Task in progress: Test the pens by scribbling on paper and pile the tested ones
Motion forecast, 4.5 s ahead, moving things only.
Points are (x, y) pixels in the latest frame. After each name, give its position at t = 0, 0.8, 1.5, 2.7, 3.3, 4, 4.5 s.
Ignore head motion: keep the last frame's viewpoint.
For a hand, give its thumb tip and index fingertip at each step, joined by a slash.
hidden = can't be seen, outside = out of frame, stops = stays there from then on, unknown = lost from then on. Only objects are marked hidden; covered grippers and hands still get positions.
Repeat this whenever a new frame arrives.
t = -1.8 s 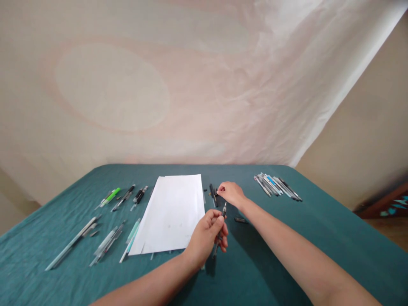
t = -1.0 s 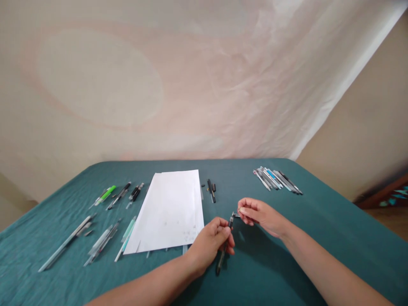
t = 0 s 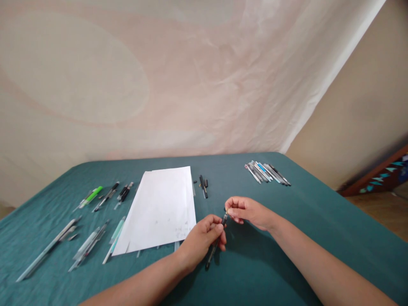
right hand: (229, 212)/(229, 212) (227, 215)/(221, 211) (225, 213)/(222, 216) (226, 215)/(223, 216) (228, 217)/(220, 215) (228, 216)/(221, 216) (229, 217)/(223, 218)

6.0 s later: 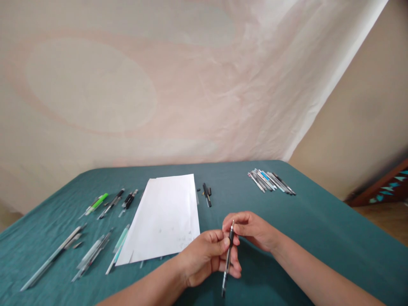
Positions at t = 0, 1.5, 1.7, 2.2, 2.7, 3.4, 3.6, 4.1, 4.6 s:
clear pen with black grip: (228, 258) (255, 203) (258, 197) (258, 201) (262, 210) (225, 218) (221, 212) (220, 217) (224, 222)
white paper sheets: (164, 218) (166, 204) (180, 205) (197, 209) (200, 213) stops
small silver pen tip cone: (233, 224) (249, 200) (249, 190) (238, 198) (226, 201) (205, 207) (202, 206) hidden hidden
left hand: (231, 239)/(238, 245) (180, 224)/(192, 215) (197, 227)/(211, 208) (210, 249)/(220, 235) (228, 246)/(232, 228) (207, 207)/(210, 205) (204, 207)/(206, 202) stops
right hand: (235, 230)/(227, 231) (250, 204)/(252, 202) (254, 196)/(252, 196) (247, 197)/(241, 199) (251, 200)/(243, 191) (233, 212)/(223, 214) (237, 206)/(228, 211) (227, 225)/(226, 228) (232, 250)/(222, 219)

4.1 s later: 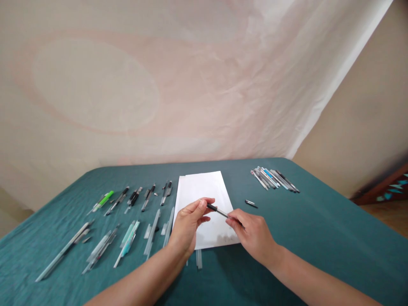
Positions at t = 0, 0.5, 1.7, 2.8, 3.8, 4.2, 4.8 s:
clear pen with black grip: (223, 213) (228, 219) (246, 208) (248, 210) (251, 210) (249, 215) (251, 218)
small silver pen tip cone: hidden hidden (228, 212) (231, 217) (231, 216) (229, 220) (231, 221)
left hand: (206, 202)/(212, 201) (205, 204)/(210, 202) (227, 249)/(233, 235) (227, 250)/(232, 234) stops
right hand: (230, 221)/(230, 224) (236, 245)/(225, 215) (233, 211)/(231, 212) (233, 215)/(233, 219) (236, 212)/(237, 217) (234, 219)/(234, 220) (235, 221)/(235, 223)

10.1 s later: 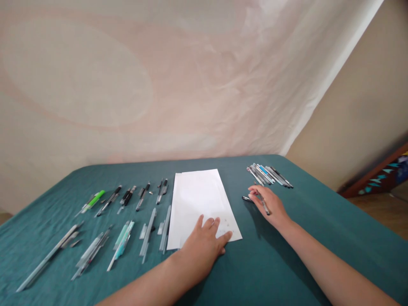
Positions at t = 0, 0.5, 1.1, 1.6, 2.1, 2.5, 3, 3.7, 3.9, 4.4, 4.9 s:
clear pen with black grip: (262, 201) (248, 232) (246, 220) (236, 220) (235, 219) (236, 220) (235, 217) (244, 208) (241, 211) (241, 212) (232, 189)
white paper sheets: (201, 207) (201, 207) (201, 207) (201, 207) (201, 207) (201, 207) (201, 207) (201, 207) (201, 207) (200, 207) (177, 209)
pen cap with black clip: (247, 199) (222, 225) (213, 214) (213, 214) (217, 216) (218, 216) (219, 217) (175, 201) (165, 197) (162, 194) (158, 191)
small silver pen tip cone: (229, 209) (228, 203) (229, 198) (221, 215) hidden hidden hidden (229, 200) (227, 205) (227, 205) (223, 181)
left hand: (226, 249)/(233, 233) (227, 231)/(227, 219) (213, 206)/(213, 211) (212, 206)/(212, 210) (215, 210)/(223, 215) stops
right hand: (253, 196)/(249, 191) (231, 229)/(229, 225) (242, 208)/(230, 206) (234, 223)/(226, 218) (233, 222)/(230, 227) (234, 221)/(234, 229) (237, 221)/(230, 215) (241, 211)/(236, 207) (239, 214)/(232, 209) (239, 214)/(232, 212) (229, 196)/(227, 195)

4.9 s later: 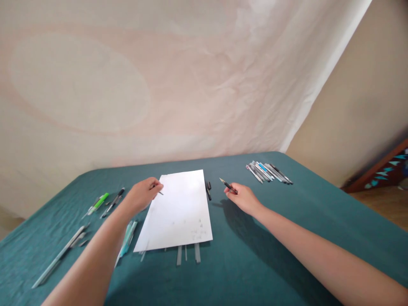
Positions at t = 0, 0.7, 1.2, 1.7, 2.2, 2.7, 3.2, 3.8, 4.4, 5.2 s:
clear pen with black grip: (231, 188) (219, 183) (224, 198) (217, 198) (225, 197) (226, 200) (223, 202) (230, 201) (233, 191) (214, 205)
pen cap with black clip: (159, 191) (218, 226) (218, 226) (218, 226) (218, 226) (218, 226) (218, 226) hidden hidden hidden
pen cap with black clip: (210, 185) hidden hidden hidden (205, 197) (206, 199) (206, 199) (211, 203) (219, 192) (213, 189)
small silver pen tip cone: (222, 180) (210, 178) (214, 193) (211, 189) (213, 191) hidden hidden hidden (226, 183) (203, 203)
left hand: (165, 188)/(163, 192) (215, 219)/(218, 216) (210, 214)/(213, 208) (215, 214)/(215, 211) (203, 202)/(202, 199) (201, 201)/(202, 197) (200, 199)/(201, 198) (208, 203)/(211, 202) (215, 189)/(219, 186) (197, 198)/(200, 198)
right hand: (228, 195)/(226, 194) (218, 191)/(218, 186) (222, 203)/(222, 199) (214, 205)/(217, 208) (223, 198)/(219, 198) (222, 203)/(217, 201) (224, 205)/(218, 203) (225, 206)/(225, 204) (227, 194)/(226, 197) (217, 207)/(211, 207)

